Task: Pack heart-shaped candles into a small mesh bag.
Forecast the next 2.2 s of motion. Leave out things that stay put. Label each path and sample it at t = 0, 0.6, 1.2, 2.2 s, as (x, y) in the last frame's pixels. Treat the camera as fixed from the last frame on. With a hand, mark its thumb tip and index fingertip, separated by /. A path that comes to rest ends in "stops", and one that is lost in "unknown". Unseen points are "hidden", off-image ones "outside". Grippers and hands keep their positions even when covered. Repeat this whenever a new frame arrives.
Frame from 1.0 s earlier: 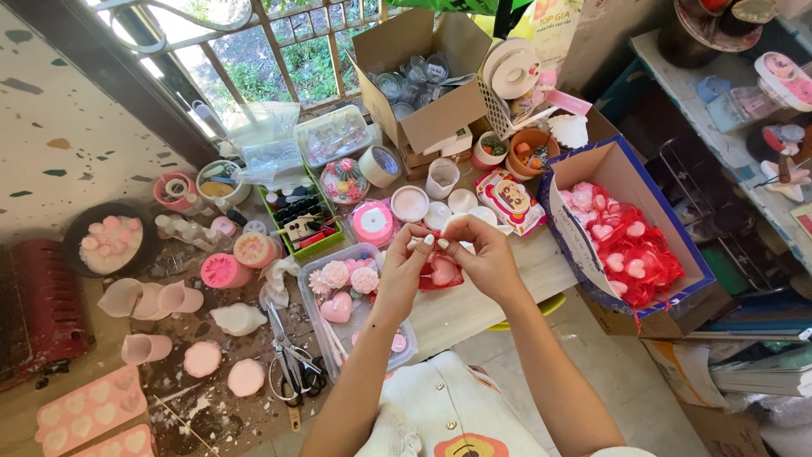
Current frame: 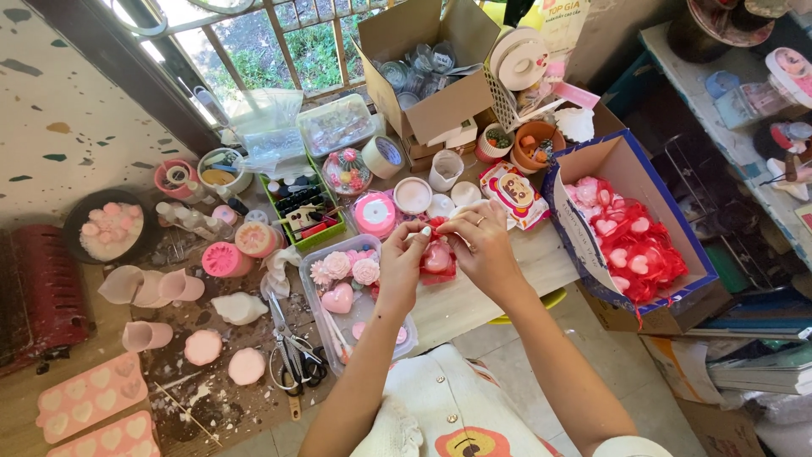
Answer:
left hand: (425, 231)/(429, 229) (425, 228)/(428, 228) (409, 225)/(414, 224) (393, 219)/(398, 218)
right hand: (447, 236)/(443, 230) (451, 238)/(447, 233) (458, 249)/(457, 242) (481, 262)/(486, 259)

